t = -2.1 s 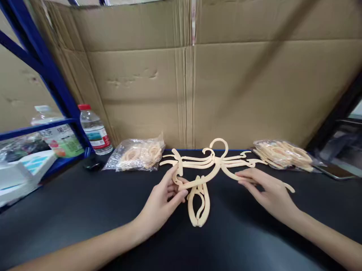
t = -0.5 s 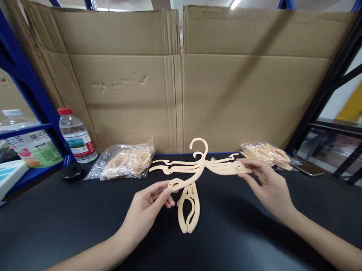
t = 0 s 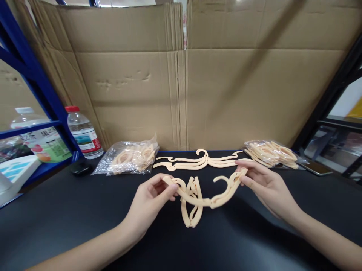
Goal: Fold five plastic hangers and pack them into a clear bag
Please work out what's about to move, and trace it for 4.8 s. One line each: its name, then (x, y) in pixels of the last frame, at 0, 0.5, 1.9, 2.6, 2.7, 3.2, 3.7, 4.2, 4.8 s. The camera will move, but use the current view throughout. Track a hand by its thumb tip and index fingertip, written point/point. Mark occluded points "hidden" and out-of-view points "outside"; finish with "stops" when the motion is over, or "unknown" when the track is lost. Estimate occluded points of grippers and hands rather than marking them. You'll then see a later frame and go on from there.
beige folding plastic hanger: (192, 205) (192, 205) (191, 205) (194, 200) (193, 200) (190, 192) stops
beige folding plastic hanger: (207, 199) (208, 209) (214, 199) (213, 198) (212, 198) (209, 191) stops
left hand: (181, 184)/(176, 188) (192, 191)/(188, 196) (192, 210)/(196, 184) (189, 225)/(206, 217) (190, 223)/(206, 215) (190, 213)/(202, 203) (187, 207)/(197, 202) (179, 198)/(188, 192) (179, 199)/(188, 194)
right hand: (240, 176)/(235, 163) (223, 217)/(213, 220) (226, 207)/(209, 191) (221, 218)/(206, 196) (220, 225)/(203, 201) (216, 220)/(200, 194) (222, 211)/(208, 190) (222, 201)/(212, 193) (220, 204)/(209, 191)

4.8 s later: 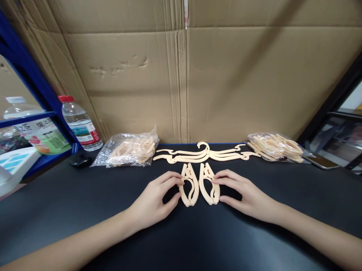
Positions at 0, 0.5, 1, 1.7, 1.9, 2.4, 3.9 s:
beige folding plastic hanger: (208, 156) (208, 156) (208, 156) (212, 156) (214, 152) (222, 141) (202, 160)
left hand: (179, 192)/(188, 187) (178, 187)/(186, 183) (173, 183)/(181, 179) (175, 185)/(182, 180) (175, 184)/(181, 177) (169, 172)/(162, 157) (176, 181)/(179, 172)
right hand: (221, 198)/(210, 185) (225, 188)/(215, 177) (239, 165)/(232, 157) (235, 164)/(235, 166) (238, 160)/(236, 161) (245, 159)/(243, 155) (242, 167)/(238, 165)

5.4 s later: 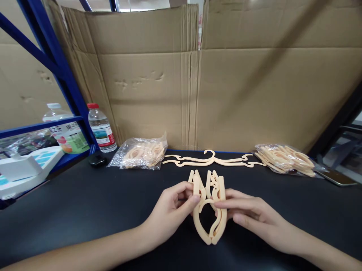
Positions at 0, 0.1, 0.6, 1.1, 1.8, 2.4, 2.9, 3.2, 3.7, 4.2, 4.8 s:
beige folding plastic hanger: (194, 182) (194, 182) (194, 182) (194, 182) (194, 182) (194, 182) (194, 182) (200, 187) (193, 186) (192, 183) (190, 179)
beige folding plastic hanger: (210, 211) (211, 210) (213, 207) (215, 212) (209, 215) (218, 211) (237, 186) (234, 188) (232, 191) (228, 188) (224, 185)
left hand: (202, 196)/(202, 200) (202, 198)/(202, 201) (206, 204)/(206, 197) (209, 207)/(212, 204) (208, 206)/(208, 197) (208, 206)/(207, 194) (191, 196)/(199, 187) (196, 212)/(209, 197) (204, 250)/(218, 208) (204, 240)/(215, 200) (198, 224)/(212, 195)
right hand: (233, 216)/(215, 208) (234, 224)/(213, 207) (237, 222)/(218, 196) (237, 235)/(217, 211) (240, 240)/(216, 212) (240, 235)/(213, 205) (240, 181)/(230, 179) (236, 190)/(226, 180) (233, 210)/(223, 182) (224, 225)/(216, 186) (221, 217)/(214, 180)

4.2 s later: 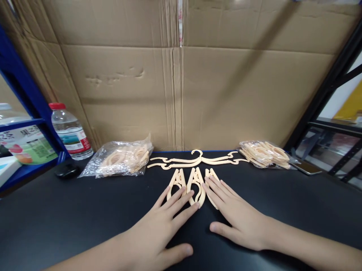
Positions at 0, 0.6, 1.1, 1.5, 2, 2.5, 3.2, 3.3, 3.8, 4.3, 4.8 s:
beige folding plastic hanger: (201, 160) (201, 160) (201, 160) (201, 160) (201, 160) (201, 160) (201, 159) (200, 159) (206, 143) (194, 159) (194, 164)
left hand: (190, 249)/(201, 205) (184, 232)/(198, 199) (172, 194)/(175, 191) (168, 187)/(171, 186) (168, 187)/(170, 187) (168, 188)/(169, 188) (169, 187)/(169, 187) (168, 188)/(169, 188) (162, 182)/(159, 172) (165, 186)/(162, 163) (166, 185)/(167, 175)
right hand: (210, 229)/(203, 188) (208, 221)/(201, 183) (215, 197)/(206, 173) (227, 166)/(221, 159) (231, 164)/(222, 157) (234, 160)/(229, 154) (228, 165)/(227, 166) (228, 164)/(228, 166) (235, 156)/(234, 156) (233, 168)/(230, 165) (237, 168)/(227, 164)

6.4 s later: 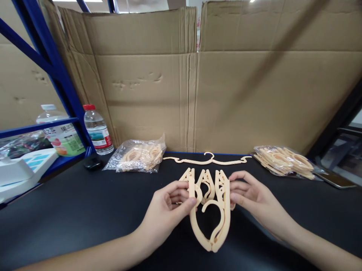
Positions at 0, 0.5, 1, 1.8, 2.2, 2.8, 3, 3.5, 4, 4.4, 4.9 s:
beige folding plastic hanger: (205, 187) (205, 187) (205, 187) (205, 187) (205, 187) (205, 186) (202, 184) (199, 180) stops
beige folding plastic hanger: (220, 182) (220, 182) (220, 182) (220, 182) (220, 182) (226, 188) (222, 186) (219, 184) stops
beige folding plastic hanger: (210, 212) (209, 210) (213, 223) (226, 200) (245, 183) (240, 184) (237, 183) (234, 180) stops
left hand: (199, 199)/(194, 190) (199, 199)/(197, 191) (206, 206)/(204, 196) (198, 198)/(197, 185) (191, 204)/(197, 185) (198, 231)/(205, 195) (201, 237)/(207, 199) (199, 225)/(205, 192) (186, 189)/(188, 181) (183, 182)/(182, 180) (183, 183)/(182, 182)
right hand: (230, 193)/(228, 183) (227, 226)/(206, 205) (230, 245)/(210, 221) (238, 208)/(218, 192) (244, 178)/(237, 178) (240, 228)/(226, 188) (228, 222)/(218, 188) (223, 214)/(215, 184) (265, 161)/(267, 172) (264, 161)/(271, 174) (256, 165)/(263, 174)

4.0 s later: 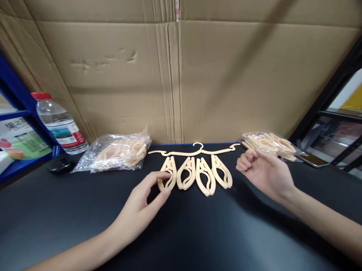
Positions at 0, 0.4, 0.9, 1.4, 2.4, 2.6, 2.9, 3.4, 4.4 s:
beige folding plastic hanger: (201, 151) (201, 151) (201, 151) (201, 151) (201, 151) (200, 151) (200, 151) (206, 139) (200, 157)
left hand: (169, 187)/(172, 177) (164, 180)/(165, 177) (165, 180)/(164, 180) (163, 182)/(164, 181) (163, 183)/(164, 182) (162, 184)/(163, 183) (162, 184)/(163, 184) (161, 185)/(161, 184) (163, 188)/(155, 164)
right hand: (253, 149)/(255, 160) (252, 149)/(258, 161) (243, 153)/(251, 162) (239, 154)/(248, 163) (226, 154)/(222, 154) (225, 152)/(220, 150) (222, 153)/(217, 150) (229, 145)/(228, 145) (232, 169)/(226, 166)

